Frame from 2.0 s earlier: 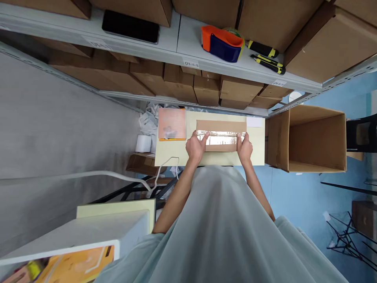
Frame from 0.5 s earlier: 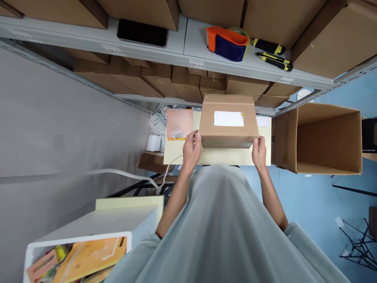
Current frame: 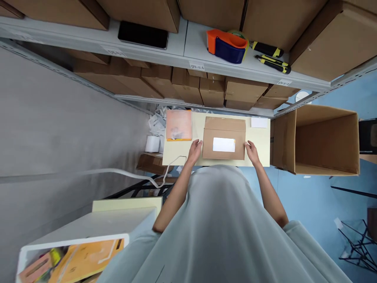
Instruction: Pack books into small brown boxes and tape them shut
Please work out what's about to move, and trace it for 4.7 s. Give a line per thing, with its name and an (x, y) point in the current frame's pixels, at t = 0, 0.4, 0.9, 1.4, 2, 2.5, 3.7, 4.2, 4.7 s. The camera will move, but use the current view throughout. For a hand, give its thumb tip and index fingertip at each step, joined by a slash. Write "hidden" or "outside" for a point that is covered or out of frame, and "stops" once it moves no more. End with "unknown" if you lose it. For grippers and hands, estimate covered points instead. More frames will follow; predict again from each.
small brown cardboard box with white label: (224, 139) (226, 132) (223, 137) (222, 137) (222, 138) (224, 137) (233, 140) stops
pink and orange book: (179, 125) (179, 125) (179, 125) (179, 125) (179, 125) (179, 125) (174, 124) (148, 132) (216, 140)
left hand: (202, 142)/(202, 141) (193, 129)/(201, 131) (211, 146)/(200, 135) (194, 142)/(195, 140) (191, 138)/(188, 134) (165, 144)/(161, 140) (175, 139)/(175, 132) (151, 131)/(138, 112) (212, 140)/(225, 141)
right hand: (244, 142)/(244, 142) (257, 138)/(247, 135) (241, 145)/(247, 140) (254, 140)/(251, 144) (255, 138)/(254, 137) (235, 131)/(235, 124) (183, 124)/(184, 127) (158, 132)/(160, 133) (225, 141)/(224, 131)

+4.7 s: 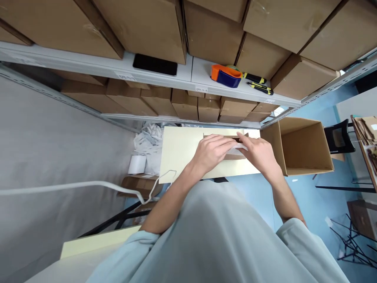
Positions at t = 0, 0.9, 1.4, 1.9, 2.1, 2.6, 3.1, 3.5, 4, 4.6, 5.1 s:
small brown cardboard box with white label: (233, 149) (227, 150) (226, 150) (226, 151) (227, 151) (226, 150) (225, 150) (224, 149) (221, 146) stops
pink and orange book: (231, 146) (233, 147) (220, 153) (220, 154) (223, 150) (226, 149) hidden hidden hidden hidden hidden
orange and blue tape dispenser: (226, 75) (226, 75) (226, 75) (226, 75) (226, 75) (226, 75) (226, 75) (226, 75) (219, 72) (223, 107) (247, 136)
left hand: (229, 146)/(238, 146) (218, 164)/(222, 160) (217, 167)/(223, 165) (221, 166)/(222, 168) (220, 163)/(219, 166) (223, 167)/(218, 156) (209, 150)/(210, 144) (208, 146)/(211, 142) (224, 91)/(228, 86) (216, 126)/(216, 121) (229, 153)/(234, 148)
right hand: (237, 147)/(235, 139) (245, 141)/(239, 142) (230, 151)/(227, 152) (227, 151)/(225, 150) (233, 142)/(232, 140) (239, 138)/(239, 134) (241, 147)/(240, 145) (238, 141)/(237, 139) (226, 79)/(226, 72) (223, 116)/(221, 111) (235, 153)/(230, 145)

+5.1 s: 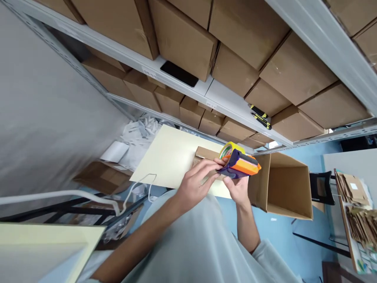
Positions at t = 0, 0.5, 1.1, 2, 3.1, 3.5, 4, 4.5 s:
small brown cardboard box with white label: (207, 156) (207, 156) (207, 156) (207, 156) (207, 156) (207, 156) (207, 156) (198, 156)
orange and blue tape dispenser: (239, 161) (229, 173) (230, 175) (230, 164) (221, 162) (226, 159) (222, 165) (221, 165)
left hand: (217, 173)/(223, 169) (213, 179)/(218, 170) (205, 188)/(210, 188) (183, 156)/(183, 160) (182, 154)/(181, 157) (187, 154)/(184, 157) (186, 156)/(184, 159) (195, 157)/(193, 158)
right hand: (223, 175)/(220, 165) (226, 184)/(226, 182) (230, 183)/(227, 185) (229, 169)/(237, 173) (220, 165)/(227, 170) (225, 162)/(231, 167) (221, 168)/(228, 173) (220, 169)/(228, 174)

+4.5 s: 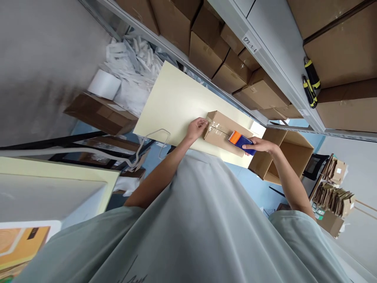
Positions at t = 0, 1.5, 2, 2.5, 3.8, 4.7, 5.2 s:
small brown cardboard box with white label: (224, 133) (230, 137) (228, 136) hidden (235, 140) (229, 138) (229, 137)
orange and blue tape dispenser: (242, 142) (263, 157) (252, 153) (262, 150) (285, 48) stops
left hand: (209, 122)/(205, 120) (217, 126)/(213, 122) (217, 125)/(212, 122) unknown
right hand: (242, 149)/(247, 153) (266, 163)/(266, 163) (250, 158)/(253, 160) (260, 151)/(262, 151) (282, 112)/(287, 101) (244, 143)/(251, 141) (246, 144)/(246, 142)

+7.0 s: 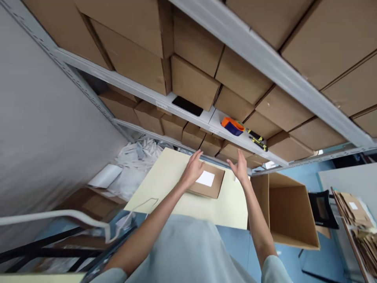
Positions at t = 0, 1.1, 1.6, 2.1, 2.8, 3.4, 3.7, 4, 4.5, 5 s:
orange and blue tape dispenser: (233, 127) (227, 166) (244, 197) (263, 202) (235, 210) (235, 198) (233, 195) (233, 195) (232, 199) (217, 212)
left hand: (203, 163)/(204, 152) (214, 180)/(217, 176) (226, 206)/(232, 203) (260, 206)/(263, 199) (226, 222)/(227, 220) (202, 200)/(202, 200) (200, 198)/(201, 197) (201, 191)/(195, 189) (213, 185)/(201, 184) (222, 181)/(220, 174)
right hand: (228, 160)/(236, 150) (222, 176)/(223, 169) (234, 205)/(227, 200) (260, 210)/(256, 208) (236, 224)/(238, 220) (235, 205)/(237, 199) (233, 202)/(235, 195) (231, 201)/(234, 196) (230, 206)/(233, 203) (217, 219)/(217, 215)

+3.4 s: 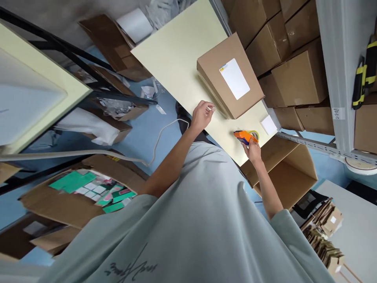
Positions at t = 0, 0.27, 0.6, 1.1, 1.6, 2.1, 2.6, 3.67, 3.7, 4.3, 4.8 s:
small brown cardboard box with white label: (231, 77) (231, 77) (231, 77) (236, 77) (239, 76) (234, 78) (231, 97) (219, 106) (219, 106) (222, 104) (216, 97)
orange and blue tape dispenser: (246, 138) (246, 134) (246, 134) (243, 136) (223, 135) (237, 145) (245, 136) (217, 142) (217, 142) (247, 137) (237, 132)
left hand: (215, 109)/(214, 109) (214, 106)/(216, 106) (219, 101)/(214, 94) (237, 102)/(224, 92) (249, 107)/(253, 96) (247, 113)/(249, 107) (224, 133)/(228, 130) (233, 126)/(242, 124) (233, 126)/(241, 124) (223, 134)/(226, 136) (244, 114)/(245, 102)
right hand: (242, 143)/(247, 141) (242, 139)/(247, 136) (241, 137)/(246, 136) (236, 140)/(240, 140) (217, 140)/(220, 138) (230, 151)/(234, 150) (240, 142)/(243, 140) (219, 146)/(217, 142) (220, 147)/(218, 143) (241, 143)/(244, 140) (234, 138)/(234, 135)

